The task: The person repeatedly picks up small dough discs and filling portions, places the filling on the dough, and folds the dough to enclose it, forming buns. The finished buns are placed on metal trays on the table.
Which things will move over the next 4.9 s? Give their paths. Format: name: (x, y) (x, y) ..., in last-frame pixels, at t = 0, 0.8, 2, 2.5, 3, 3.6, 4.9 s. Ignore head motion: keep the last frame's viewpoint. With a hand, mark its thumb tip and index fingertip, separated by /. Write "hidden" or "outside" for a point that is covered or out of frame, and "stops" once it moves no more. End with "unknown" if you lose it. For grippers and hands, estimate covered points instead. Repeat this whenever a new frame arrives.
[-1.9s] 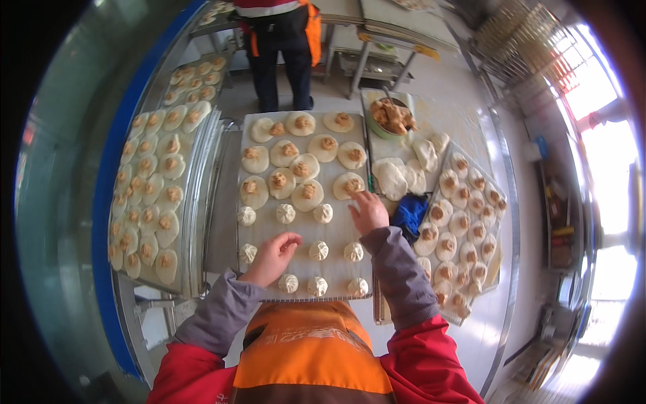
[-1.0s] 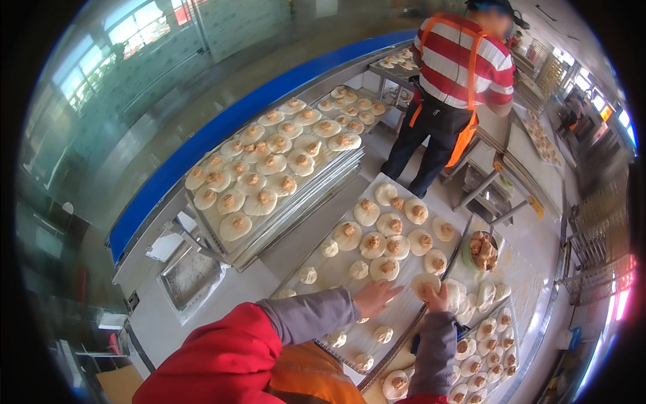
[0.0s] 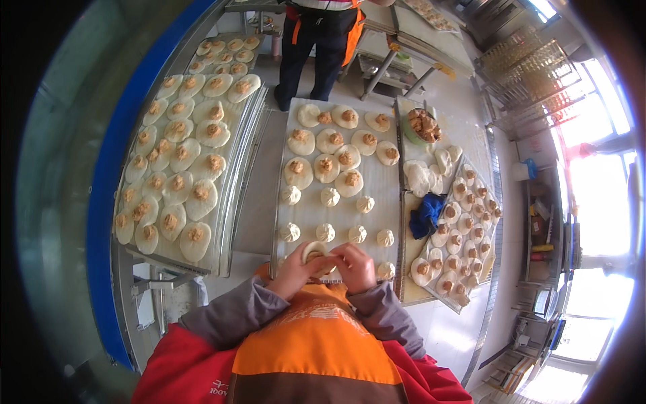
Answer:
filled dough disc folded into a bun: (317, 255) (335, 269) (330, 275) (330, 267) (328, 271) (327, 275) (322, 278)
left hand: (326, 260)/(323, 246) (336, 278)/(339, 273) (331, 271)/(339, 260) (328, 268)/(334, 254) (321, 250)/(334, 257) (321, 254)/(333, 257) (318, 247)/(334, 277)
right hand: (333, 259)/(335, 250) (342, 274)/(343, 267) (337, 277)/(331, 268) (336, 271)/(335, 263) (337, 268)/(334, 261) (336, 273)/(336, 267) (333, 279)/(334, 273)

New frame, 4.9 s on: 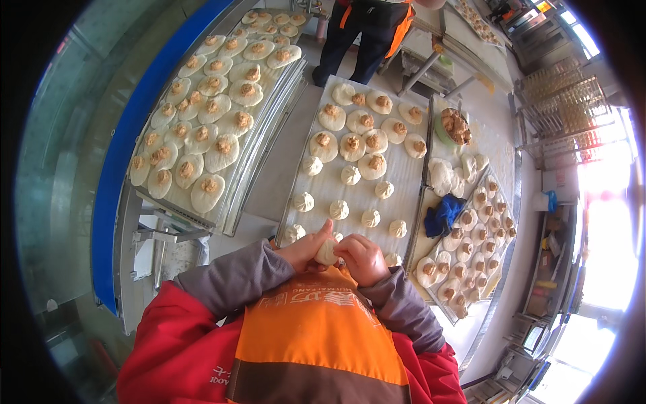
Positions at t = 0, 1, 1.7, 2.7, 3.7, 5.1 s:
filled dough disc folded into a bun: (327, 251) (323, 247) (372, 231) (413, 199) stops
filled dough disc folded into a bun: (372, 166) (372, 166) (372, 166) (371, 171) (369, 177) (390, 184)
left hand: (329, 219)/(339, 254) (321, 215)/(333, 244) (367, 202)/(378, 208) (374, 166)/(379, 159) (368, 177)/(371, 172) (381, 181)/(382, 172)
right hand: (339, 255)/(340, 249) (330, 250)/(333, 243) (367, 239)/(378, 212) (374, 210)/(375, 192) (375, 188)/(381, 169) (394, 187)/(391, 178)

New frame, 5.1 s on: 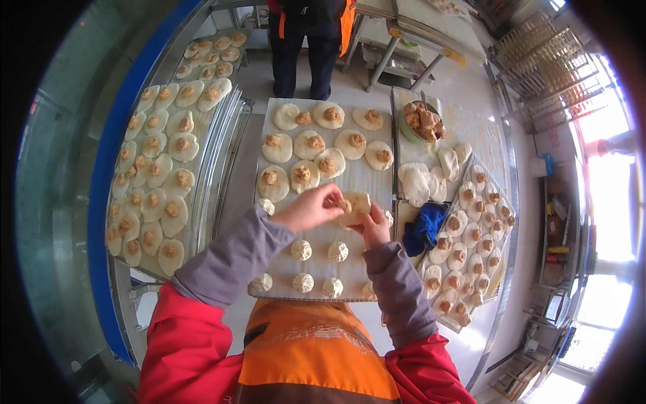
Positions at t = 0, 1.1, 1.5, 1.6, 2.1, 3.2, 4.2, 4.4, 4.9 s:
filled dough disc folded into a bun: (353, 209) (295, 280) (299, 287) (303, 288) (308, 294) (302, 291) (296, 295) stops
left hand: (340, 212)/(339, 201) (307, 281)/(306, 267) (306, 285)/(308, 269) (308, 286)/(310, 272) (312, 290)/(318, 283) (306, 287)/(313, 272) (292, 267)/(310, 278) (294, 268)/(312, 278) (287, 266)/(311, 282)
right hand: (360, 210)/(356, 199) (319, 281)/(320, 274) (322, 286)/(321, 277) (321, 288)/(321, 280) (319, 292)/(314, 283) (315, 291)/(311, 283) (307, 293)/(304, 285) (307, 291)/(306, 283) (308, 291)/(309, 286)

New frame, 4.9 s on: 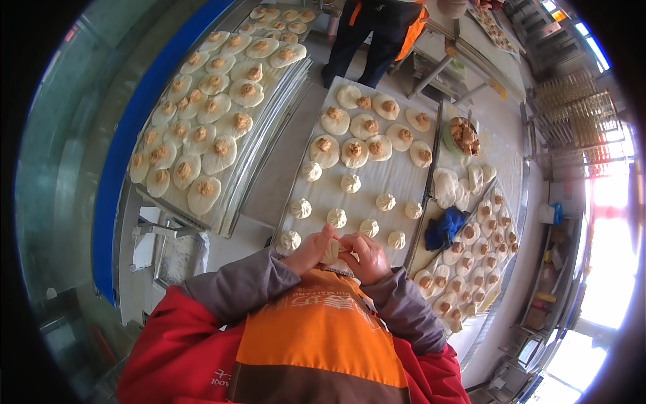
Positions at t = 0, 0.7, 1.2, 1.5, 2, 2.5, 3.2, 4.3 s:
filled dough disc folded into a bun: (332, 251) (326, 254) (327, 257) (340, 252) (402, 203) (418, 183) stops
filled dough disc folded into a bun: (354, 153) (354, 153) (354, 153) (354, 153) (354, 153) (349, 155) (365, 190) (339, 245)
left hand: (329, 225)/(343, 249) (327, 235)/(336, 249) (325, 230)/(337, 258) (333, 226)/(347, 245) (367, 189)/(371, 189) (349, 156)/(346, 140) (362, 177)/(370, 175) (341, 247)/(342, 231)
right hand: (341, 255)/(345, 249) (337, 254)/(339, 251) (336, 262)/(335, 254) (347, 255)/(350, 249) (393, 217)/(401, 195) (417, 192)/(429, 171) (380, 193)/(377, 185) (349, 242)/(350, 233)

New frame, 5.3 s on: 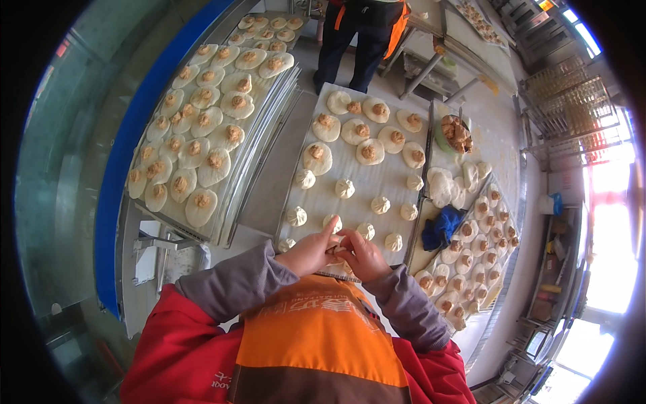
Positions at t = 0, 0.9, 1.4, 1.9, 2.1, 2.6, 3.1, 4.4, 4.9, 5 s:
filled dough disc folded into a bun: (337, 252) (332, 256) (332, 264) (332, 257) (331, 257) (327, 252) (323, 255) (318, 255) (329, 248) (333, 247)
left hand: (338, 255)/(343, 227) (335, 255)/(344, 245) (334, 263)/(344, 252) (334, 252)/(343, 246) (337, 245)/(346, 246) (323, 228)/(338, 240) (322, 225)/(336, 244) (322, 224)/(334, 262) (318, 223)/(337, 240) (324, 222)/(338, 239)

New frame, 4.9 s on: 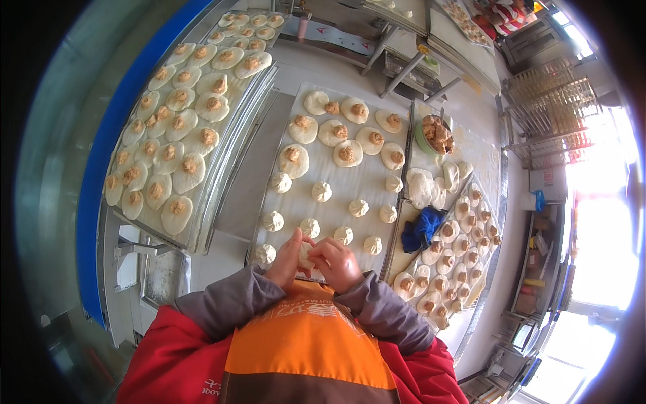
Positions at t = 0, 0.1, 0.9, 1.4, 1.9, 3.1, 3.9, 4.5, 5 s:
filled dough disc folded into a bun: (306, 256) (310, 255) (362, 175) stops
filled dough disc folded into a bun: (347, 154) (347, 154) (347, 154) (351, 154) (345, 177) (307, 253) (301, 254) (300, 255) (298, 265)
left hand: (295, 229)/(314, 245) (300, 228)/(316, 244) (338, 155)/(324, 152) (349, 160)/(338, 151) (340, 169)/(344, 161) (307, 254)/(311, 245) (307, 250)/(313, 239) (306, 249)/(313, 238) (309, 258)/(317, 258)
right hand: (312, 258)/(315, 253) (315, 257)/(316, 251) (352, 189)/(359, 171) (368, 165)/(370, 145) (354, 184)/(351, 179) (317, 251)/(317, 244) (315, 252)/(316, 244) (313, 254)/(315, 246) (308, 261)/(304, 253)

